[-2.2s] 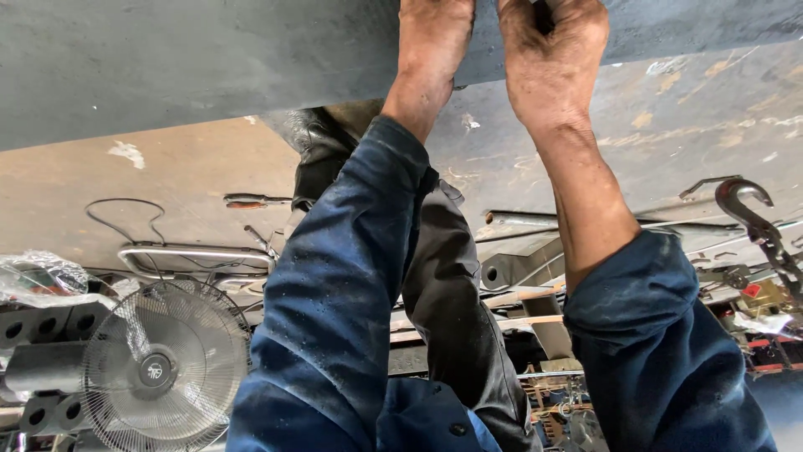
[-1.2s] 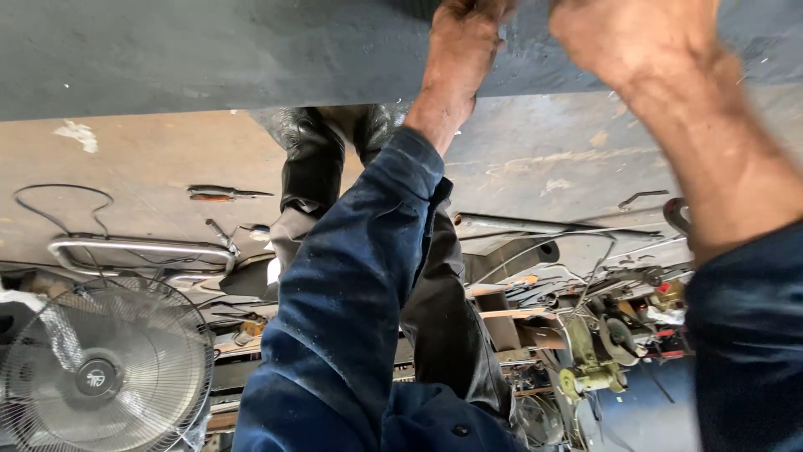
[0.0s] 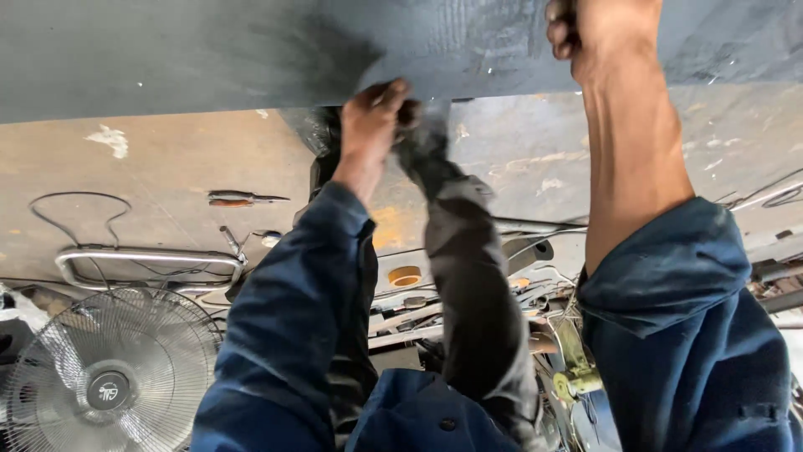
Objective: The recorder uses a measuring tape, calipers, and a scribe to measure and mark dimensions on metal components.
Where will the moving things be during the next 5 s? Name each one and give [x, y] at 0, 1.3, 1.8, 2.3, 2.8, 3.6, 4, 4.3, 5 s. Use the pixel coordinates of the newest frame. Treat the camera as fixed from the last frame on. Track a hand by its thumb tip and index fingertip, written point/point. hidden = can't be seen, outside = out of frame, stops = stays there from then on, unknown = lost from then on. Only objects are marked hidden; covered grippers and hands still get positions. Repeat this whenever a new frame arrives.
thin metal scribe: [380, 97] [484, 82] [485, 81] [485, 79] [485, 78] [486, 77] [487, 77] [478, 103] [484, 99]
left hand: [404, 82]/[409, 88] [498, 87]/[496, 77] [497, 87]/[497, 78] [499, 84]/[498, 76] [500, 85]/[496, 75] [503, 82]/[502, 75] [503, 82]/[500, 75] [494, 92]/[502, 99] [502, 85]/[514, 94]
right hand: outside [525, 121]/[521, 129] [524, 118]/[520, 127] [523, 117]/[520, 128] [523, 117]/[519, 128] [524, 116]/[521, 127] [524, 115]/[522, 125] [531, 107]/[539, 111] [521, 105]/[523, 117]

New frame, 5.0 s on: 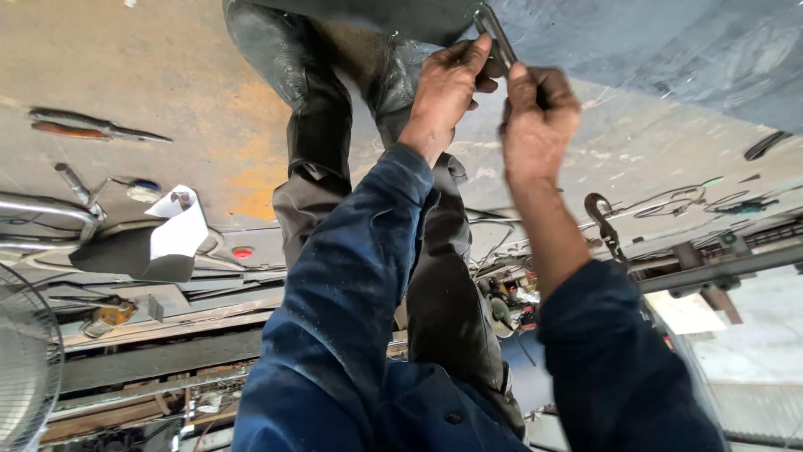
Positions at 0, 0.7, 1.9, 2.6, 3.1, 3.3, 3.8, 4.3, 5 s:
dark metal calipers: [503, 50] [483, 66] [667, 131] [700, 113] [696, 112] [696, 113] [696, 112] [713, 92] [709, 111]
thin metal scribe: [460, 54] [418, 53] [634, 105] [642, 92] [645, 92] [649, 92] [646, 94] [641, 101] [661, 89]
left hand: [488, 39]/[496, 56] [449, 43]/[450, 48] [650, 111]/[638, 101] [654, 99]/[650, 88] [659, 99]/[653, 86] [663, 101]/[659, 92] [664, 99]/[655, 92] [658, 104]/[648, 98] [680, 93]/[660, 106]
right hand: [514, 69]/[510, 87] [473, 93]/[488, 84] [658, 150]/[655, 152] [697, 131]/[692, 133] [693, 130]/[687, 133] [692, 131]/[688, 132] [694, 129]/[693, 129] [720, 115]/[715, 102] [694, 135]/[721, 116]

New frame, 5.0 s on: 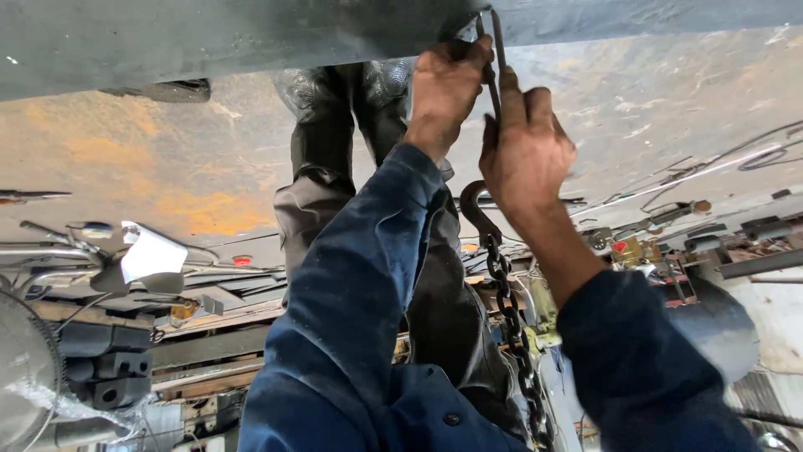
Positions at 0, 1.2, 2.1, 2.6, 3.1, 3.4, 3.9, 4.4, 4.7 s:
dark metal calipers: [497, 65] hidden outside outside hidden hidden hidden outside outside
thin metal scribe: [462, 40] hidden hidden hidden hidden hidden hidden [394, 32] [412, 79]
right hand: [494, 105]/[514, 71] outside outside outside unknown

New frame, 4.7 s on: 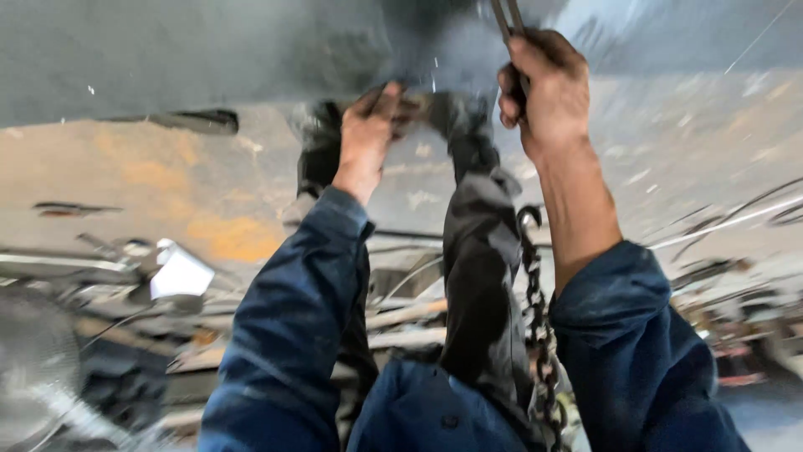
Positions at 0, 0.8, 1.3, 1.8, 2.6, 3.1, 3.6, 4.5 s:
dark metal calipers: [512, 28] [669, 88] [766, 76] [767, 73] [767, 75] [768, 76] [767, 70] [767, 58]
thin metal scribe: [375, 100] [620, 68] [716, 58] [715, 56] [654, 90] [719, 69] hidden hidden
left hand: [392, 90]/[404, 92] [646, 70]/[633, 68] [746, 58]/[733, 57] [745, 55]/[732, 51] [669, 93]/[669, 83] [754, 64]/[729, 79] [725, 63]/[710, 71] [701, 62]/[680, 85]
right hand: [514, 42]/[504, 49] [668, 107]/[660, 107] [768, 89]/[758, 91] [769, 87]/[755, 90] outside [788, 74]/[780, 77] [772, 95]/outside [781, 72]/[770, 71]

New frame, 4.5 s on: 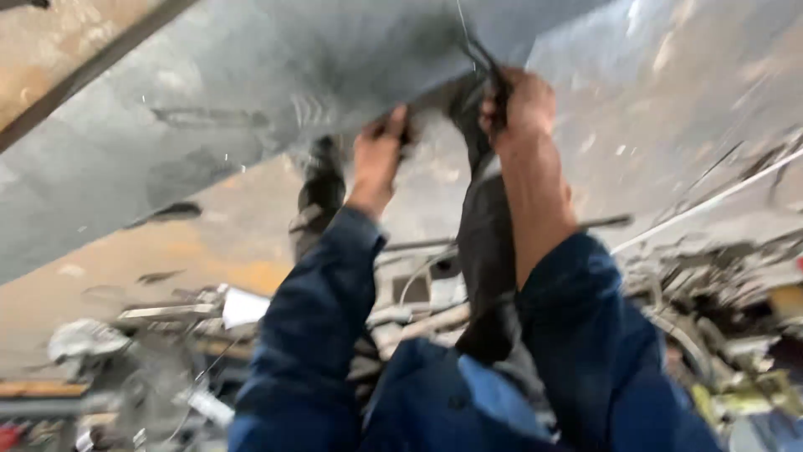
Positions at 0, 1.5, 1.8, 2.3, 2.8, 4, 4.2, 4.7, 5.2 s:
dark metal calipers: [489, 70] outside outside hidden hidden outside outside [657, 282] hidden
left hand: [400, 109]/[410, 125] outside outside outside outside [397, 96]/[415, 103] [407, 108]/[423, 114] [607, 146]/[597, 152] [648, 188]/[621, 190]
right hand: [512, 77]/[500, 80] outside outside outside outside outside outside [688, 295]/[671, 288] [801, 307]/[781, 284]

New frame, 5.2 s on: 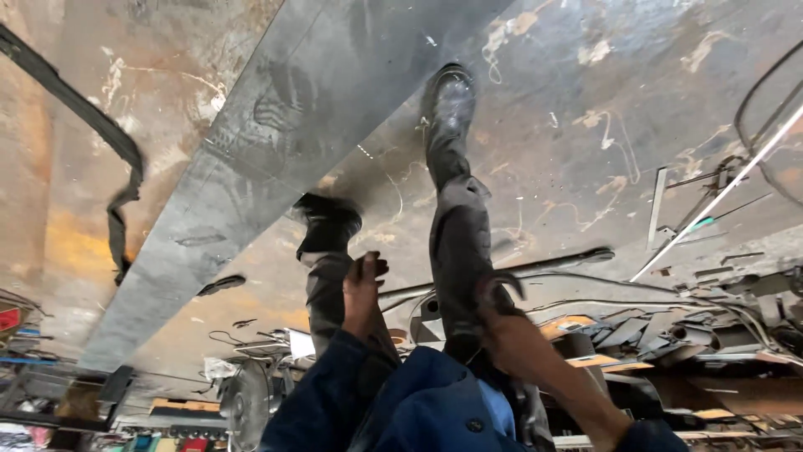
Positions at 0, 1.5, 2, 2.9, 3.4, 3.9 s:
dark metal calipers: hidden [556, 164] [546, 114] [473, 26] [465, 31] [465, 29]
left hand: [372, 257]/[380, 255] [417, 242]/[431, 234] [494, 158]/[514, 147] [469, 34]/[473, 26] stops
right hand: [480, 336]/[480, 319] [572, 191]/[581, 190] [560, 134]/[568, 132] [494, 44]/[498, 36] [477, 46]/[484, 35] [476, 45]/[483, 34]

